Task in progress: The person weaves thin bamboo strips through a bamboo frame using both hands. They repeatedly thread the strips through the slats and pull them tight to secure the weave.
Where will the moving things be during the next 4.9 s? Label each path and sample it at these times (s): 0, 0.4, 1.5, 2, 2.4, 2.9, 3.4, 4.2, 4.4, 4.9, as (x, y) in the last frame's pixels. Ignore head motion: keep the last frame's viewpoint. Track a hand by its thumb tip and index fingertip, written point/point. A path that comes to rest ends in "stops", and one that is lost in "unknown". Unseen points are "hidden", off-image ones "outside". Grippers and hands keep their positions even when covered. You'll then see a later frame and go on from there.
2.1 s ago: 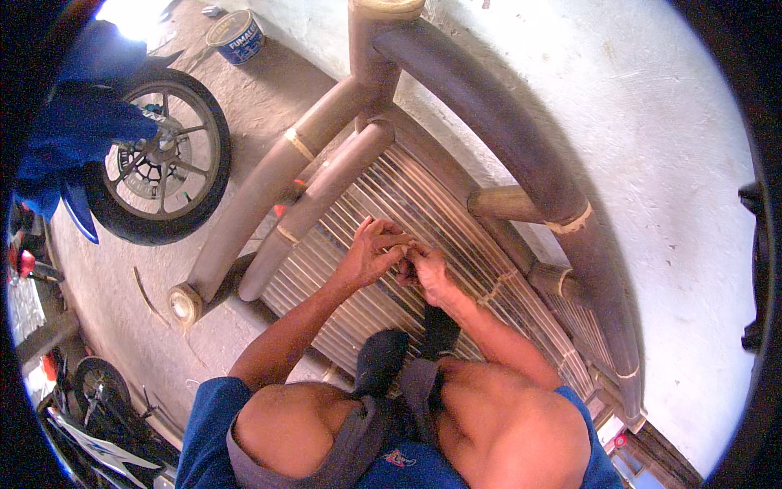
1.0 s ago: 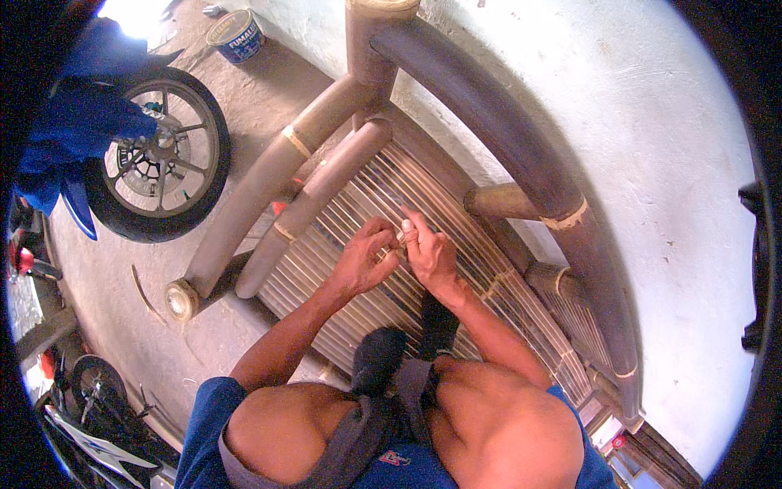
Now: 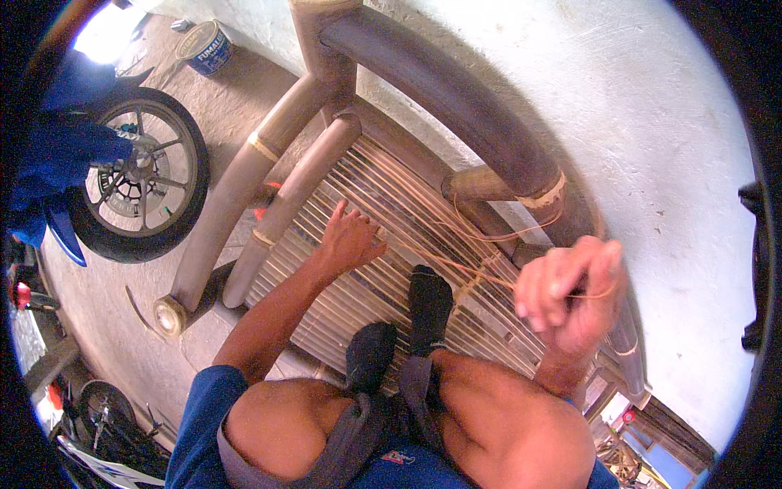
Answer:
thin bamboo binding strip: (489, 276) (433, 215) (347, 230) (377, 234) (385, 240) (376, 235) (371, 238) (382, 221) (379, 215) (354, 234)
left hand: (382, 246)/(372, 231) (374, 201)/(368, 214) (308, 230)/(294, 214) (372, 240)/(370, 226) (376, 232)/(369, 224) (366, 241)/(362, 230) (373, 262)/(375, 251) (372, 238)/(381, 213) (363, 228)/(363, 216) (300, 225)/(298, 213)
right hand: (621, 246)/(561, 280) (518, 199)/(497, 238) (383, 238)/(383, 230) (396, 242)/(401, 240) (395, 246)/(406, 244) (395, 241)/(398, 233) (377, 235)/(379, 245) (392, 230)/(391, 235) (400, 228)/(399, 233) (404, 222)/(398, 224)

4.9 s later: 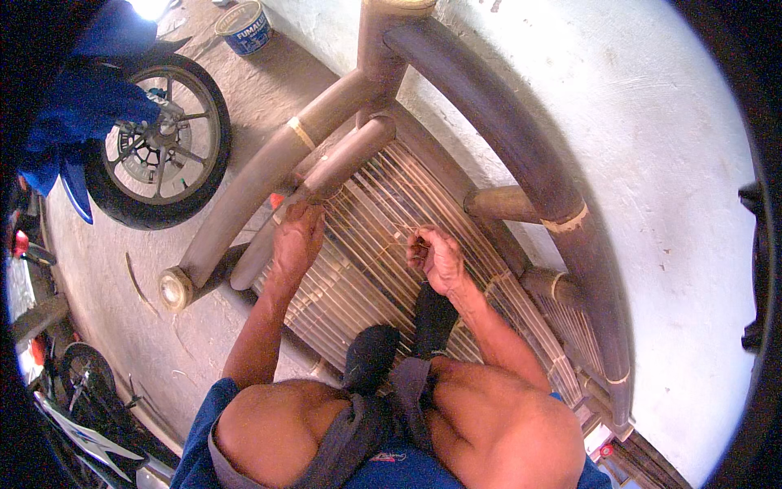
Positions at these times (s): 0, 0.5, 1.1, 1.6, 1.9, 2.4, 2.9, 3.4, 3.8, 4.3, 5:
thin bamboo binding strip: (373, 235) (417, 243) (419, 243) (412, 240) (412, 238) (404, 248) stops
left hand: (321, 217)/(320, 205) (410, 244)/(413, 218) (413, 249)/(410, 246) (402, 243)/(399, 237) (399, 243)/(395, 237) (396, 244)/(394, 239) (397, 251)/(397, 245) stops
right hand: (423, 229)/(417, 231) (420, 235)/(417, 239) (426, 244)/(427, 241) (427, 240)/(428, 240) (428, 235)/(429, 235) (409, 254)/(416, 255) (402, 243)/(398, 252) (404, 246)/(412, 246) (404, 245)/(409, 248) (405, 246)/(408, 248) (403, 251)/(401, 242)

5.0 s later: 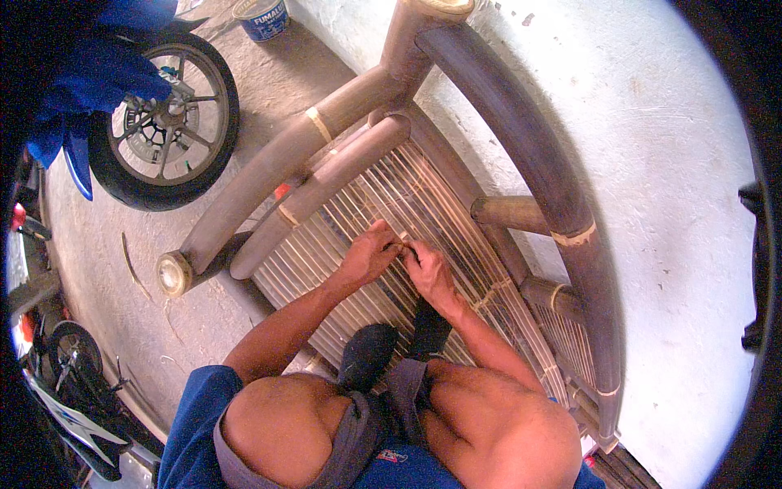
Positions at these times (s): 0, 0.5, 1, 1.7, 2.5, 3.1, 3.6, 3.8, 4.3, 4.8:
left hand: (401, 247)/(397, 245) (404, 249)/(400, 244) (397, 244)/(396, 241) (397, 240)/(391, 242) (398, 241)/(394, 241) (401, 245)/(399, 240) (398, 244)/(396, 239) (398, 242)/(397, 240) (397, 242)/(397, 236) (390, 229)/(377, 196)
right hand: (408, 251)/(406, 242) (412, 249)/(411, 243) (409, 245)/(408, 240) (405, 247)/(409, 238) (404, 250)/(408, 244) (406, 246)/(407, 245) (409, 246)/(412, 243) (410, 242)/(414, 243) (421, 243)/(423, 245) (417, 249)/(421, 249)

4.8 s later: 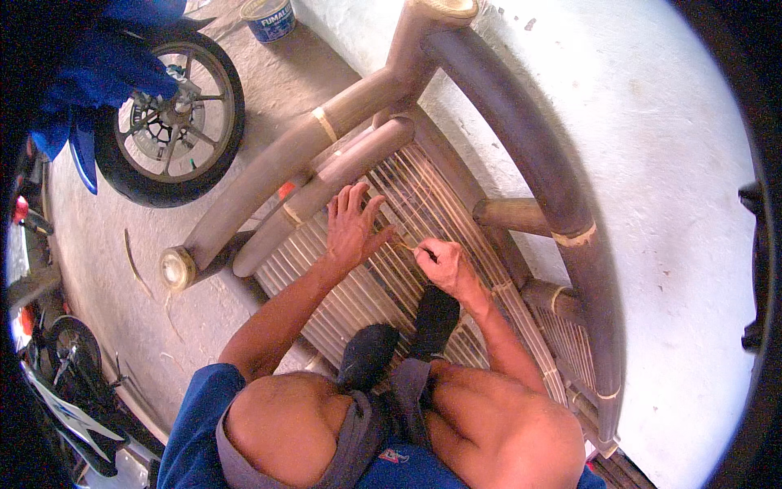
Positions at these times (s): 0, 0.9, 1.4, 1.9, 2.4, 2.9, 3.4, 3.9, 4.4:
thin bamboo binding strip: (404, 246) (414, 229) (412, 271) (454, 254) (458, 253) (442, 276) (454, 219) (404, 258) (463, 302)
left hand: (393, 230)/(381, 197) (405, 169)/(415, 190) (489, 340)/(489, 330) (399, 248)/(400, 229) (405, 256)/(399, 235) (425, 261)/(411, 260) (410, 229)/(398, 244) (291, 189)/(296, 194) (432, 297)/(436, 289)
right hand: (419, 250)/(423, 250) (423, 241)/(421, 251) (410, 279)/(406, 289) (478, 263)/(468, 271) (480, 241)/(481, 274) (468, 240)/(477, 268) (501, 207)/(492, 221) (481, 310)/(479, 314) (499, 311)/(485, 316)

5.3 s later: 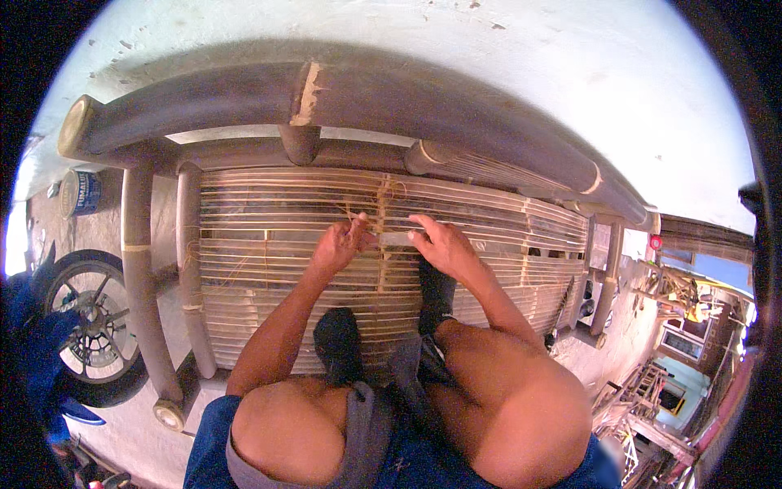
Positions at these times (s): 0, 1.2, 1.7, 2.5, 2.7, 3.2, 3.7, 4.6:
thin bamboo binding strip: (364, 214) (339, 176) (374, 245) (382, 241) (384, 242) (384, 244) (379, 245) (466, 234)
left hand: (364, 217)/(366, 232) (364, 221)/(370, 237) (374, 239)/(348, 251) (380, 242)/(365, 248) (378, 244)/(365, 249) (379, 246)/(372, 246) (376, 260)/(375, 251) (374, 252)/(366, 248)
right hand: (407, 235)/(411, 222) (435, 182)/(427, 168) (369, 249)/(371, 255) (393, 249)/(403, 244) (404, 250)/(409, 244) (393, 240)/(398, 247) (382, 250)/(388, 236) (495, 226)/(476, 190)

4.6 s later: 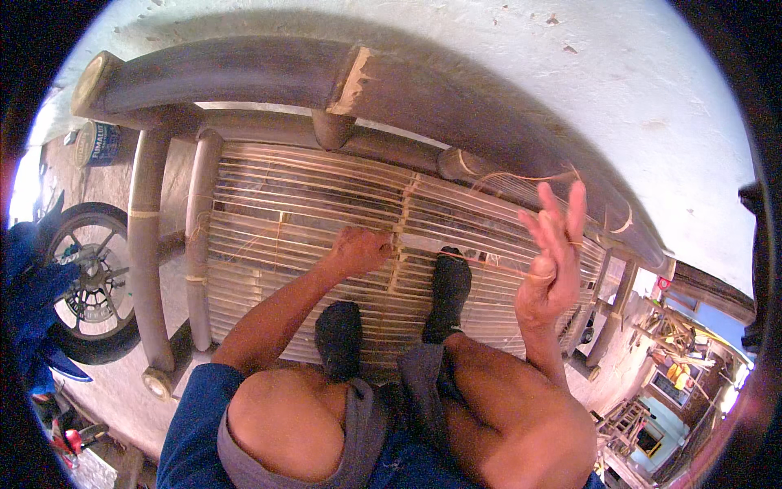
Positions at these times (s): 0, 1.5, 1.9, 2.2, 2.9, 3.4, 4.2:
thin bamboo binding strip: (489, 251) (414, 261) (433, 247) (464, 256) (565, 244) (521, 258) (595, 241)
left hand: (390, 249)/(382, 243) (262, 217)/(270, 224) (242, 249)/(227, 230) (371, 267)/(373, 258) (480, 268)/(470, 245) (537, 249)/(522, 246) (481, 269)/(469, 257)
right hand: (527, 258)/(513, 214) (514, 294)/(517, 283) (479, 251)/(477, 252) (513, 255)/(506, 256) (637, 233)/(641, 219) (511, 287)/(513, 273) (682, 254)/(666, 241)

